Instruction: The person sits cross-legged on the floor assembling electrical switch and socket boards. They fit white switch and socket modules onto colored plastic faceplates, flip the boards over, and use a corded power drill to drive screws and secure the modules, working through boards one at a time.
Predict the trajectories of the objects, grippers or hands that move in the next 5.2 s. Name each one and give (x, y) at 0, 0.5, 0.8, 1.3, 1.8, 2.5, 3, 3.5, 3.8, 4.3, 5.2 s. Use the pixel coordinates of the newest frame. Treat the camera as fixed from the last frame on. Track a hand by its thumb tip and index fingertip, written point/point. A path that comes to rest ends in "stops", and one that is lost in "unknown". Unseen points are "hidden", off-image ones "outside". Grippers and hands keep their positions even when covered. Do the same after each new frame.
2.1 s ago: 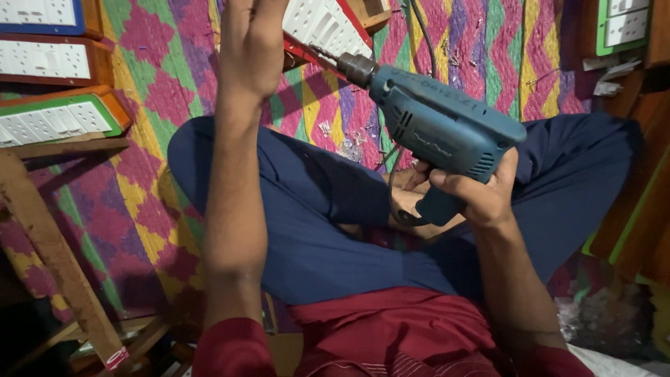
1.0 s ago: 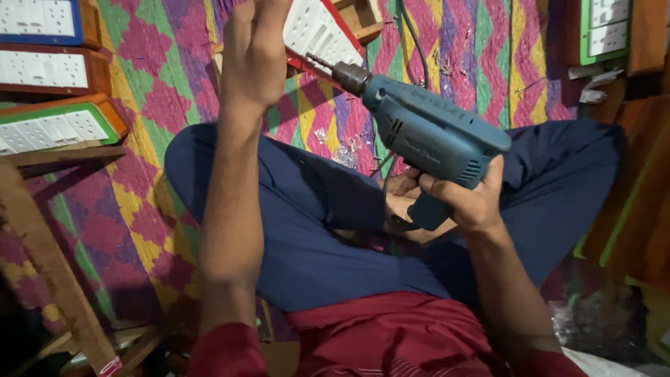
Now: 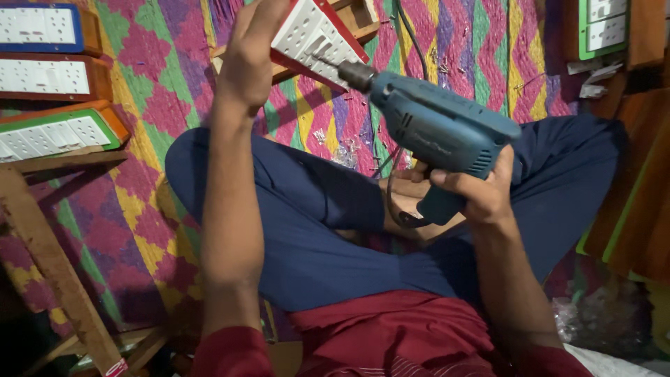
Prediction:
teal corded power drill: (438, 128) (453, 115) (454, 114) (448, 117) (448, 115) (455, 119) (426, 129) (422, 129) (419, 131) (413, 128) (409, 124)
left hand: outside/(307, 17) (271, 1)/(318, 2) (274, 6)/outside (272, 5)/outside (275, 3)/(316, 2) outside/(310, 11) outside/(297, 17) outside/(299, 34) outside/(301, 36) outside/(307, 5) outside/(312, 16)
right hand: (439, 176)/(434, 135) (448, 164)/(442, 128) (448, 165)/(441, 127) (442, 164)/(436, 133) (441, 162)/(437, 133) (448, 166)/(443, 132) (429, 174)/(422, 140) (427, 174)/(416, 140) (419, 173)/(415, 141) (411, 170)/(422, 126) (404, 165)/(416, 112)

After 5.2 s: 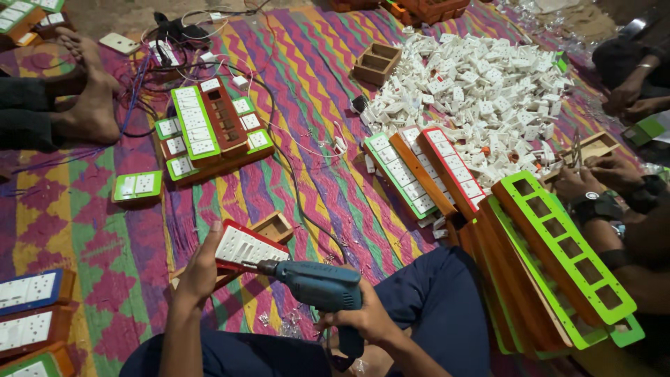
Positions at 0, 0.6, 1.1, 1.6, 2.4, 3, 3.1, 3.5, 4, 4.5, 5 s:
teal corded power drill: (322, 287) (323, 288) (326, 288) (341, 277) (342, 273) (343, 270) (345, 269) (342, 270) (336, 280) (327, 284) (325, 284)
red-framed switch and socket board: (249, 249) (249, 250) (247, 247) (253, 237) (255, 240) (255, 237) (256, 238) (255, 237) (245, 239) stops
left hand: (214, 224)/(245, 239) (217, 225)/(248, 238) (214, 227)/(241, 222) (239, 226)/(252, 223) (245, 227)/(253, 243) (246, 225)/(252, 243) (248, 225)/(250, 247) (249, 223)/(260, 232) (252, 234)/(248, 241) (254, 233)/(250, 251) (254, 231)/(247, 240)
right hand: (328, 318)/(325, 278) (328, 318)/(325, 276) (327, 317)/(326, 282) (343, 304)/(338, 285) (340, 299)/(341, 278) (341, 292)/(339, 273) (344, 289)/(341, 274) (341, 294)/(344, 266) (338, 304)/(337, 276) (327, 310)/(329, 279) (325, 310)/(327, 282)

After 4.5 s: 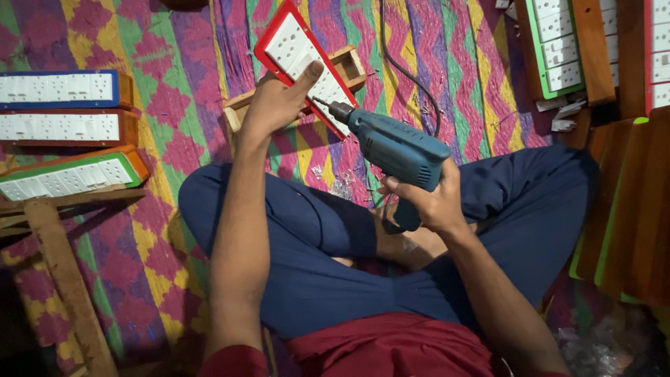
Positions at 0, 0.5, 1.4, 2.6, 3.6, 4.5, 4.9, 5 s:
teal corded power drill: (399, 153) (397, 153) (419, 144) (417, 141) (403, 156) (397, 160) (400, 158) (409, 152)
left hand: (320, 65)/(312, 89) (321, 63)/(310, 73) (334, 69)/(332, 72) (335, 74)/(326, 76) (330, 87)/(317, 88) (330, 86)/(318, 85) (333, 81)/(324, 86) (339, 80)/(331, 87)
right hand: (391, 182)/(402, 147) (389, 182)/(401, 151) (410, 174)/(426, 139) (411, 172)/(427, 137) (405, 192)/(417, 145) (397, 189)/(411, 149) (395, 188)/(414, 145) (405, 182)/(420, 143)

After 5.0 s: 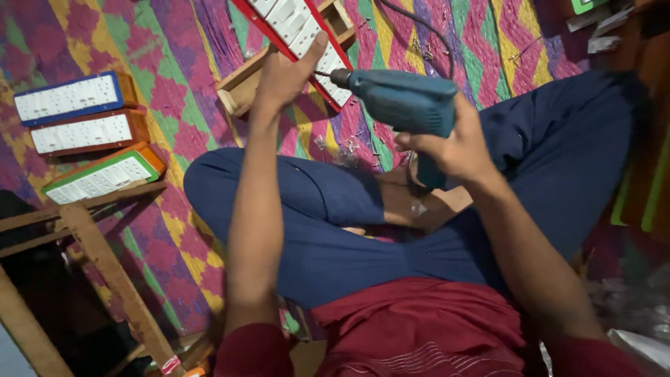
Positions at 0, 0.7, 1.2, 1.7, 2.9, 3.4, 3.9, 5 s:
teal corded power drill: (407, 105) (427, 92) (432, 91) (433, 90) (422, 93) (409, 105) (406, 109) (404, 101)
red-framed switch and socket board: (297, 32) (310, 30) (314, 31) (315, 32) (311, 34) (309, 54) (311, 57) (326, 69)
left hand: (323, 36)/(320, 45) (333, 44)/(328, 64) (339, 50)/(332, 64) (337, 46)/(332, 54) (333, 48)/(323, 61) (336, 59)/(323, 70) (323, 71)/(316, 67) (328, 72)/(318, 59)
right hand: (406, 139)/(419, 92) (425, 120)/(437, 79) (427, 119)/(441, 77) (426, 118)/(443, 74) (421, 125)/(431, 81) (410, 136)/(415, 92) (410, 138)/(413, 95) (402, 132)/(414, 86)

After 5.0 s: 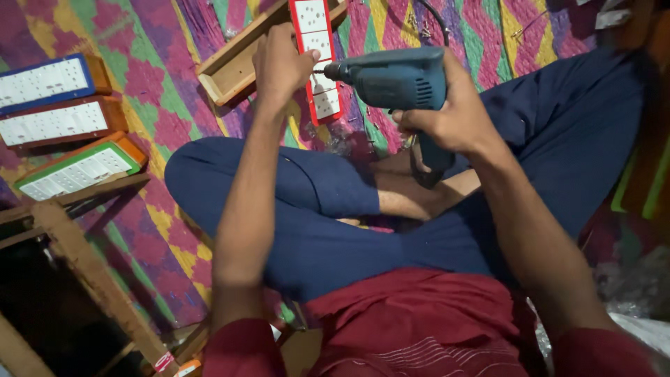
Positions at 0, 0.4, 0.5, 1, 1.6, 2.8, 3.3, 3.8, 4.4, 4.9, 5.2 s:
teal corded power drill: (400, 83) (409, 83) (414, 83) (413, 92) (415, 94) (404, 97) (403, 98) (407, 96) (413, 94) stops
red-framed switch and socket board: (315, 48) (320, 47) (324, 48) (327, 49) (327, 48) (327, 48) (327, 47) (331, 43) stops
left hand: (317, 52)/(306, 36) (321, 52)/(309, 38) (322, 56)/(310, 40) (322, 76)/(306, 35) (322, 74)/(306, 41) (322, 72)/(310, 42) (319, 70)/(308, 42) (325, 66)/(310, 40) (327, 65)/(310, 54) (327, 64)/(311, 55) (335, 66)/(326, 64)
right hand: (399, 117)/(411, 66) (408, 114)/(417, 64) (413, 116)/(421, 67) (415, 124)/(421, 72) (416, 126)/(421, 76) (402, 128)/(413, 80) (395, 129)/(410, 81) (399, 126)/(410, 80) (406, 124)/(414, 80) stops

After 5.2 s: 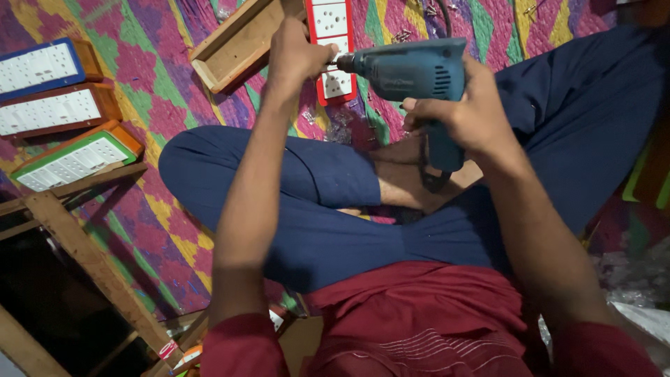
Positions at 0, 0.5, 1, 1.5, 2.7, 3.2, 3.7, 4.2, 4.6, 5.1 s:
teal corded power drill: (418, 75) (440, 65) (444, 63) (442, 61) (445, 61) (441, 62) (439, 60) (437, 62) (441, 69) (438, 71)
left hand: (333, 48)/(324, 46) (342, 41)/(335, 23) (342, 50)/(344, 40) (343, 48)/(346, 39) (347, 48)/(349, 37) (347, 48)/(349, 38) (345, 49)/(347, 38) (350, 56)/(348, 39) (352, 62)/(348, 42) (347, 67)/(345, 46)
right hand: (409, 105)/(417, 65) (429, 90)/(433, 64) (434, 92)/(436, 63) (432, 88)/(434, 63) (435, 86)/(436, 60) (431, 87)/(433, 58) (424, 86)/(437, 53) (425, 87)/(439, 48) (434, 95)/(440, 59) (430, 94)/(439, 61)

